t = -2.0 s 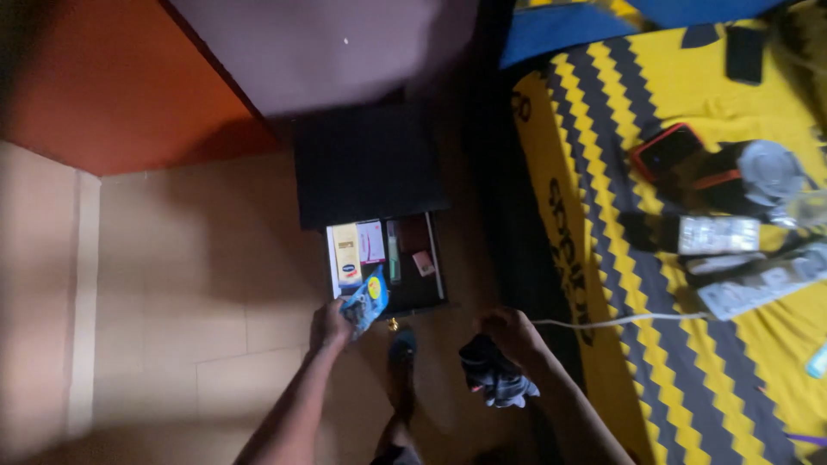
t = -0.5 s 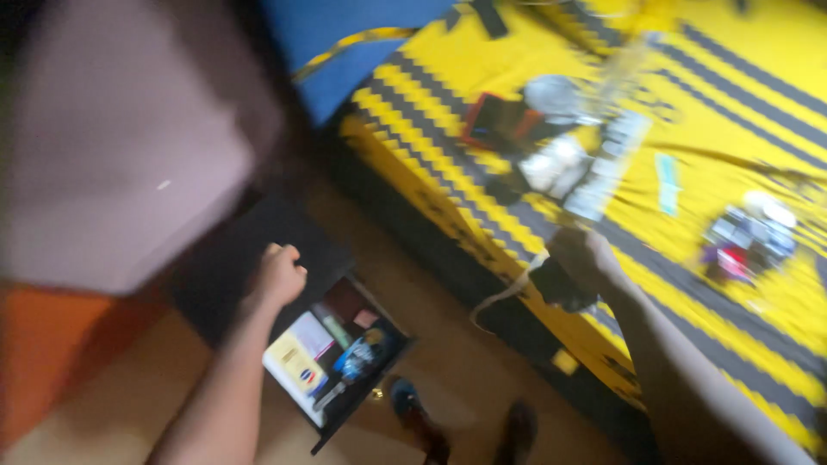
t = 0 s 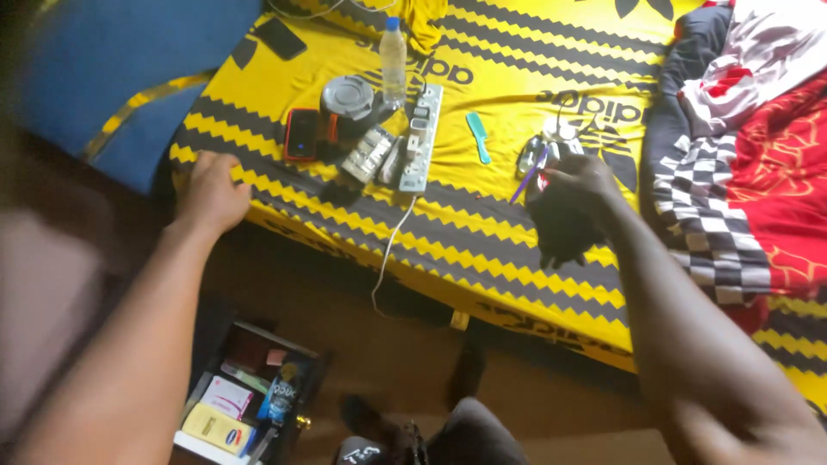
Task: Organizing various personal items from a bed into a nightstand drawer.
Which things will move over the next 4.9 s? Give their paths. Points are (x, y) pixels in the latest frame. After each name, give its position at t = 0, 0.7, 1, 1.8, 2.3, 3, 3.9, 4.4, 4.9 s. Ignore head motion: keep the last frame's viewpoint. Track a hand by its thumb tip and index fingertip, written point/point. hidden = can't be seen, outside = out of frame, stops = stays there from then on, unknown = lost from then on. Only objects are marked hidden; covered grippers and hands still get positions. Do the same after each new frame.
dark cloth: (563, 225) (599, 212) (584, 195) (598, 149) (523, 147) (399, 311) (359, 302) (323, 260) (322, 295)
small blue pack: (581, 132) (581, 132) (573, 130) (580, 105) (475, 121) hidden (264, 338) (186, 386) (257, 409)
left hand: (244, 185)/(233, 163) (406, 176)/(398, 171) (406, 199)/(398, 197) (579, 129)/(558, 122) (468, 127)/(481, 121) (367, 234)/(400, 234) (257, 321)/(267, 320) (203, 380)/(202, 384) (272, 405)/(273, 413)
right hand: (548, 173)/(551, 172) (576, 181)/(583, 190) (572, 150)/(570, 132) (581, 125)/(573, 115) (522, 158)/(515, 135) (399, 275)/(393, 248) (328, 269)/(327, 253) (292, 243)/(289, 232) (299, 285)/(294, 269)

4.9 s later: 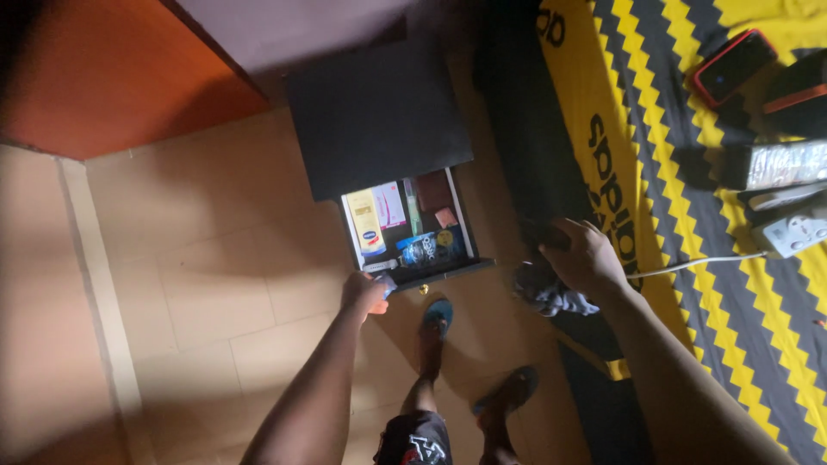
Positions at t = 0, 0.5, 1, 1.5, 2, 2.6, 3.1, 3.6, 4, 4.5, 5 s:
dark cloth: (549, 278) (619, 314) outside outside outside outside outside outside outside outside outside
small dark bottle: outside outside outside outside outside outside outside (820, 395) (695, 395) (703, 400) (746, 418)
left hand: (385, 280)/(378, 283) (407, 253)/(393, 249) (509, 203)/(497, 190) (826, 228)/outside (818, 299)/(799, 280) (780, 355)/(755, 326) outside (808, 421)/(802, 408) (710, 435)/(739, 428) (732, 426)/(754, 418) (777, 449)/(800, 442)
right hand: (543, 247)/(551, 223) (625, 276)/(633, 248) outside outside outside outside outside outside outside outside outside

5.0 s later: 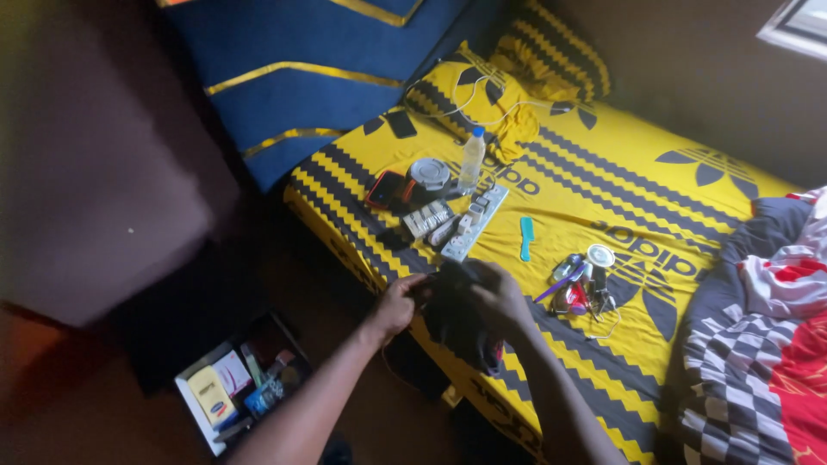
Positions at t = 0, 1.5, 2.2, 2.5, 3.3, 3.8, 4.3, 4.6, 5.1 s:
dark cloth: (461, 316) (304, 307) (354, 325) (398, 318) (599, 391) (583, 368) (571, 320) (591, 328) (617, 299)
small dark bottle: (420, 289) (221, 388) hidden hidden hidden hidden hidden hidden hidden
short white cable: (611, 324) (611, 324) (611, 324) (611, 324) (611, 324) (585, 320) (561, 290) (550, 294) hidden
left hand: (432, 292)/(443, 284) (210, 394)/(211, 394) (256, 371)/(254, 377) (270, 349)/(263, 355) (425, 298)/(417, 299) (461, 293)/(453, 292) (550, 287)/(544, 294) (550, 287)/(546, 289) (575, 283)/(587, 277)
right hand: (462, 291)/(458, 270) (288, 295)/(297, 287) (345, 312)/(356, 306) (401, 299)/(406, 291) (580, 350)/(602, 364) (579, 333)/(581, 319) (563, 305)/(560, 292) (569, 315)/(563, 294) (640, 268)/(633, 275)

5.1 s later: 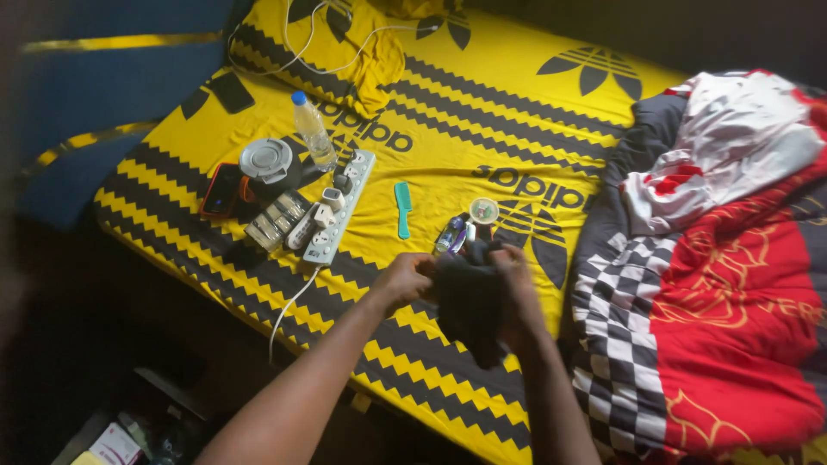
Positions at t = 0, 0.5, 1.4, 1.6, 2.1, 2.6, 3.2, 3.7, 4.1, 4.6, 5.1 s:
dark cloth: (470, 302) (347, 399) (133, 442) (143, 450) (181, 422) (141, 436) (156, 434) (276, 409) (362, 452) (451, 373) (497, 267)
short white cable: hidden hidden hidden (28, 381) outside outside outside outside outside hidden hidden
left hand: (431, 286)/(445, 272) (340, 323)/(358, 319) (124, 367)/(133, 361) (68, 340)/(74, 335) (16, 411)/(14, 409) outside outside (96, 364)/(95, 360) (88, 312)/(82, 287) (223, 289)/(220, 281) (294, 290)/(291, 289)
right hand: (488, 259)/(488, 264) (340, 378)/(351, 335) (118, 418)/(144, 380) (122, 426)/(136, 381) (156, 402)/(166, 373) (114, 432)/(126, 395) (131, 418)/(152, 382) (252, 393)/(286, 355) (352, 422)/(383, 398) (452, 323)/(465, 336) (487, 237)/(499, 236)

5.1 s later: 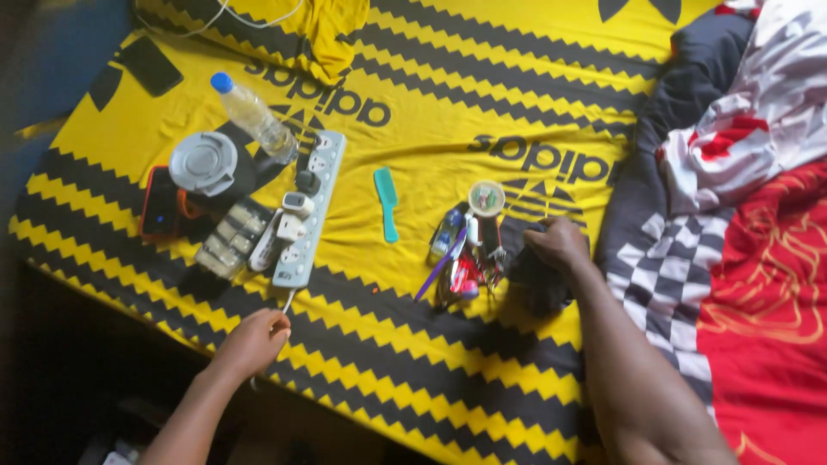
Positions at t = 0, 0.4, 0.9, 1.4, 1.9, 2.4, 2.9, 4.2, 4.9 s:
dark cloth: (538, 271) (508, 271) (511, 247) (425, 399) outside outside outside outside outside
small round clear container: (486, 198) (488, 214) (492, 192) (347, 306) (213, 391) (104, 459) outside outside outside
left hand: (287, 331)/(283, 328) (291, 322)/(291, 324) (352, 231)/(347, 228) (329, 296)/(345, 280) (110, 460)/(128, 433) outside/(84, 462) outside outside outside
right hand: (523, 235)/(538, 229) (501, 220)/(516, 214) (514, 197)/(517, 195) (403, 325)/(413, 313) outside outside outside outside outside

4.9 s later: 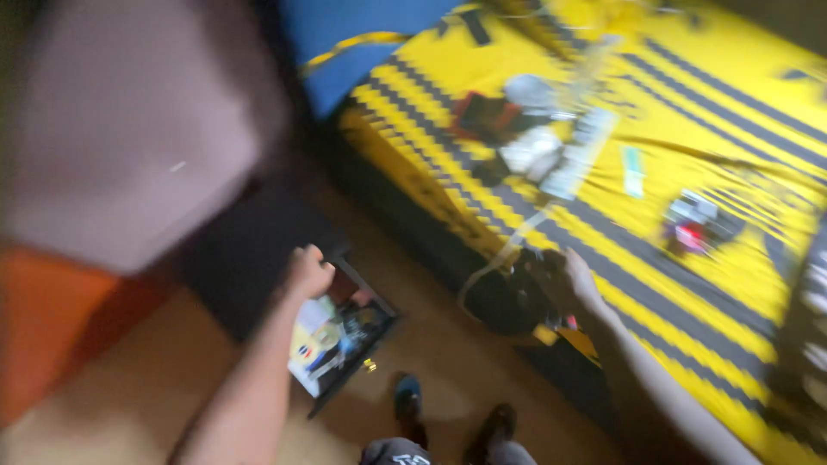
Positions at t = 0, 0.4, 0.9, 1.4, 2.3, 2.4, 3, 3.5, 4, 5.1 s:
dark cloth: (532, 294) (691, 372) (796, 364) (730, 301) (738, 248) (756, 249) (805, 241) (634, 314) (628, 322) (606, 266)
white earbud case: hidden hidden hidden (700, 205) (729, 209) (745, 204) (741, 215) (679, 233) (610, 254) (539, 217)
left hand: (330, 265)/(320, 257) (434, 198)/(429, 167) (552, 198)/(549, 180) (577, 214)/(564, 207) (603, 234)/(592, 234) (636, 230)/(628, 232) (740, 214)/(732, 199) (638, 234)/(649, 226) (603, 227)/(614, 235) (525, 205)/(551, 225)
right hand: (529, 267)/(539, 265) (707, 333)/(703, 319) (819, 350)/(781, 321) (725, 265)/(711, 261) (719, 220)/(728, 205) (741, 217)/(742, 202) (811, 221)/(822, 209) (662, 263)/(675, 244) (645, 288)/(652, 277) (565, 257)/(562, 232)

